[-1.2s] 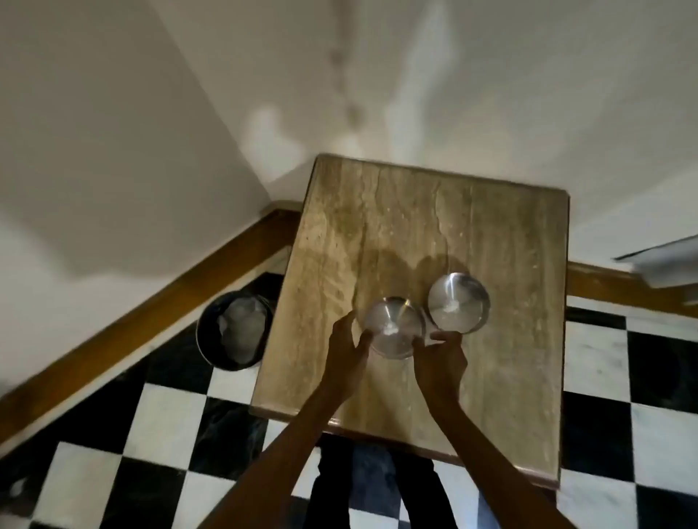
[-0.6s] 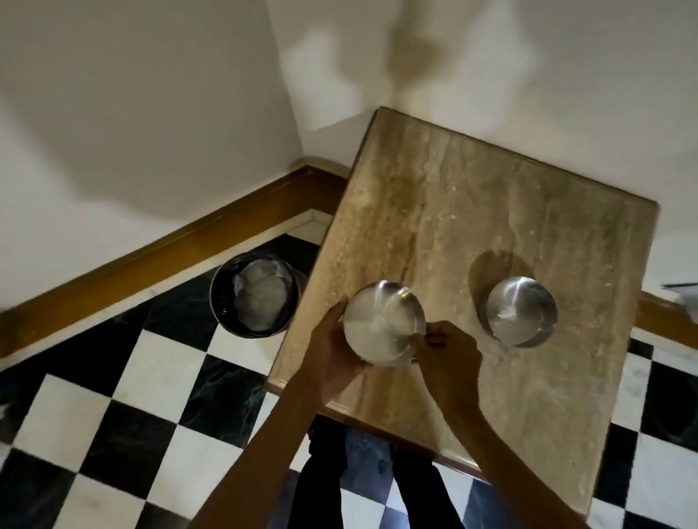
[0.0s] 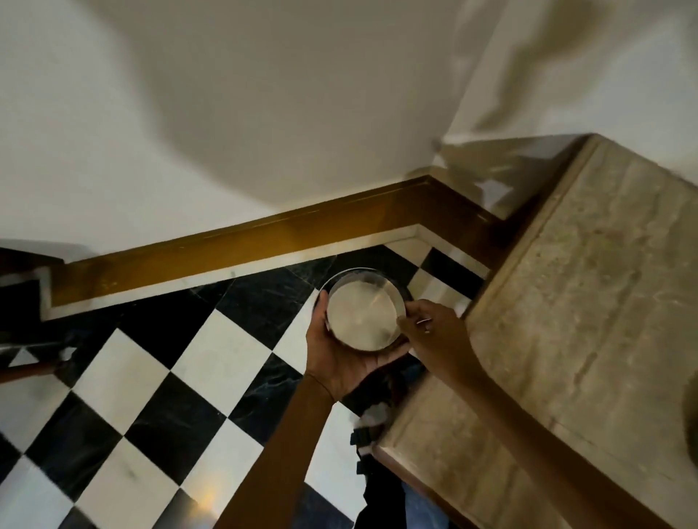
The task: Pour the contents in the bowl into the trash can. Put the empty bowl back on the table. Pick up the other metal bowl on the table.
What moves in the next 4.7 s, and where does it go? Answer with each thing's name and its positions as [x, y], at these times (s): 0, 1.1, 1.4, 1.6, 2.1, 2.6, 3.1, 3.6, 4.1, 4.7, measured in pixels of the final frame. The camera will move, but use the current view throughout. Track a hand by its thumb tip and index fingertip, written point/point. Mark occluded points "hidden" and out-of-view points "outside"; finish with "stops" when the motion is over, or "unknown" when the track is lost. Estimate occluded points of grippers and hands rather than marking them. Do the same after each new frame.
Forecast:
round metal bowl: [364, 312] [381, 308] [378, 311] [378, 304] [397, 319] [586, 375] outside outside stops
round metal bowl: outside outside outside outside outside outside outside outside [618, 491] [379, 344]
left hand: [335, 293]/[382, 299] [396, 345]/[366, 277] [398, 344]/[364, 277] [399, 341]/[360, 276] [417, 316]/[410, 314] [590, 359]/[590, 355] outside/[695, 305] outside [625, 491]/[677, 526] [351, 325]/[392, 334]
right hand: [401, 319]/[401, 313] [360, 369]/[372, 303] [361, 368]/[369, 303] [362, 364]/[372, 297] [459, 320]/[461, 281] [637, 402]/[641, 376] outside outside outside [422, 358]/[419, 339]

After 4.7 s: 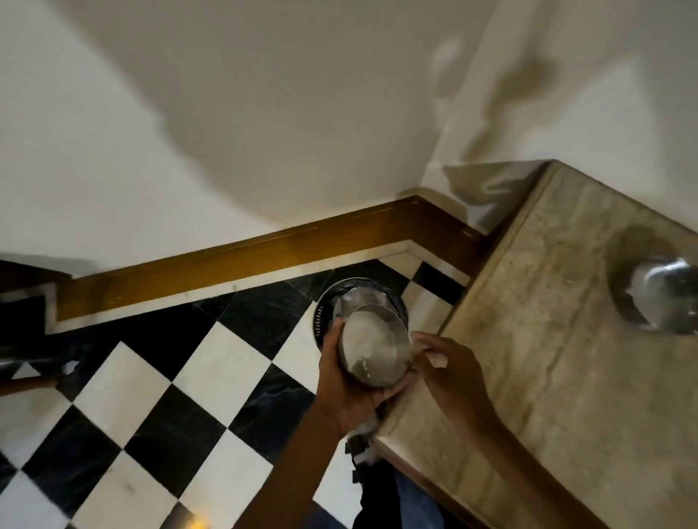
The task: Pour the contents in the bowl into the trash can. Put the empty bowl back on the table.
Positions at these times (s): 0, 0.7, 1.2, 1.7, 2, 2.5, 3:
round metal bowl: [374, 345] [360, 320] [376, 326] [378, 316] [379, 320] [527, 429] [686, 404]
left hand: [350, 325]/[386, 334] [378, 353]/[351, 287] [397, 358]/[367, 292] [400, 346]/[363, 285] [398, 332]/[374, 308] [519, 379]/[522, 404] outside
right hand: [412, 354]/[409, 337] [351, 351]/[366, 300] [366, 361]/[373, 304] [375, 345]/[381, 291] [433, 324]/[432, 289] [598, 451]/[586, 420] outside

